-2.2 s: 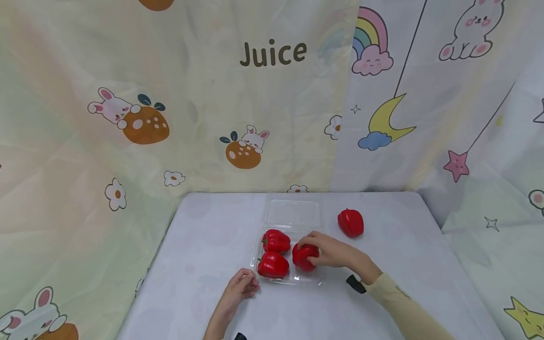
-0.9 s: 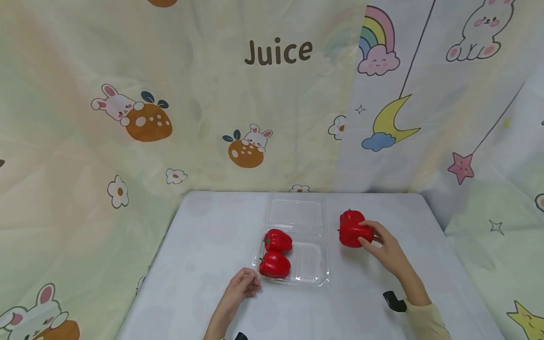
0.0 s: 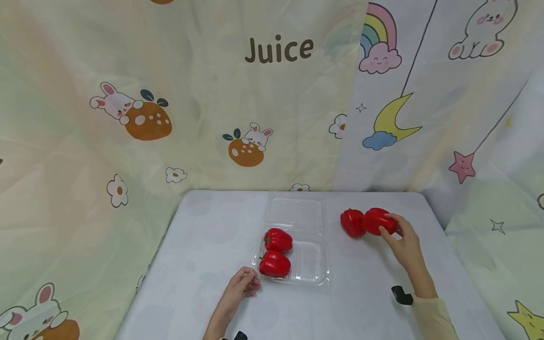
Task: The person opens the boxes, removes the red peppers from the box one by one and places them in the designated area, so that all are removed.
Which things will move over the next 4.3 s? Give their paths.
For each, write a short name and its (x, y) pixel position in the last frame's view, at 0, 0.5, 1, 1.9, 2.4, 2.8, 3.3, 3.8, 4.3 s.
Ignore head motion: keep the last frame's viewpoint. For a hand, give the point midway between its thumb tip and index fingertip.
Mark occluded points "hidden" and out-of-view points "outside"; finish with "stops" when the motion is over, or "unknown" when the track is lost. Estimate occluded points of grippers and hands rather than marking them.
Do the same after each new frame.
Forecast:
right hand: (388, 223) (391, 218) (385, 220) (387, 232) (388, 233) (388, 232) (385, 226) (372, 219) (344, 223)

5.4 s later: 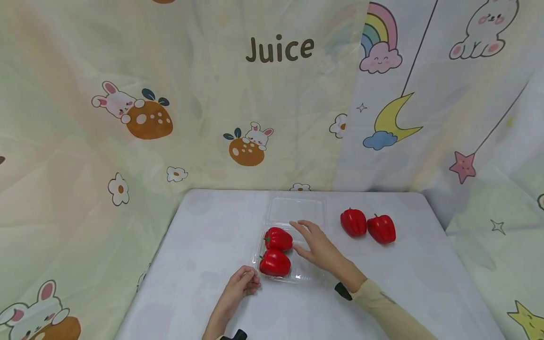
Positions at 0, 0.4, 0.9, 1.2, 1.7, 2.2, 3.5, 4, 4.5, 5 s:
red bell pepper: (279, 239) (279, 239) (277, 239) (277, 238) (277, 238) (277, 237) (287, 231) (299, 228) (316, 226) (335, 227)
right hand: (295, 238) (282, 245) (278, 248) (277, 249) (277, 248) (278, 248) (287, 239) (299, 236) (317, 233) (337, 234)

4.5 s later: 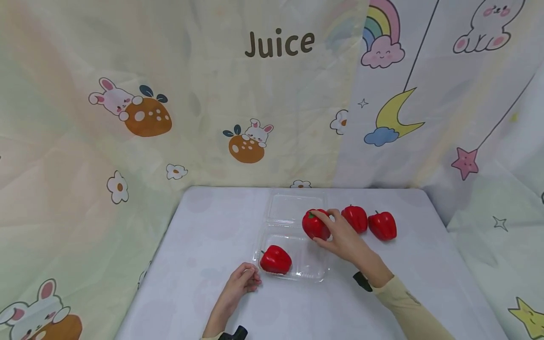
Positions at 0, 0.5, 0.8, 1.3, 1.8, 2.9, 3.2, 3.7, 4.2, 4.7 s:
red bell pepper: (316, 224) (336, 225) (344, 229) (353, 242) (356, 247) stops
right hand: (317, 231) (337, 231) (346, 234) (356, 244) (359, 247) (359, 245) (359, 246) (358, 244) (356, 242) (335, 244)

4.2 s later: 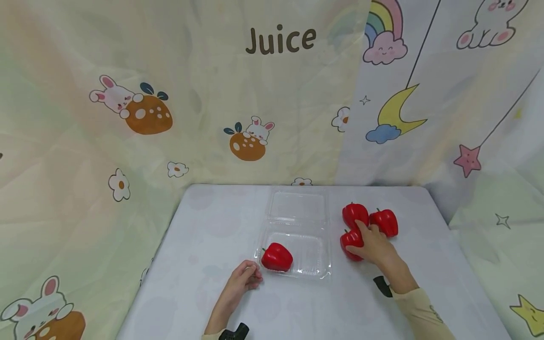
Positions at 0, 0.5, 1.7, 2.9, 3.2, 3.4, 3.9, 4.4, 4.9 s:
red bell pepper: (277, 257) (277, 257) (275, 258) (279, 249) (284, 246) (287, 245) (296, 239) (309, 236) (322, 237)
right hand: (357, 240) (336, 242) (275, 260) (277, 256) (282, 253) (286, 251) (296, 245) (308, 240) (322, 240)

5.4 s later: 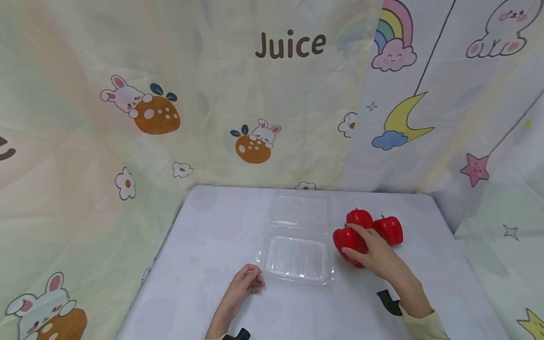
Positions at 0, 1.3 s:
red bell pepper: (348, 243) (391, 260)
right hand: (350, 243) (394, 256)

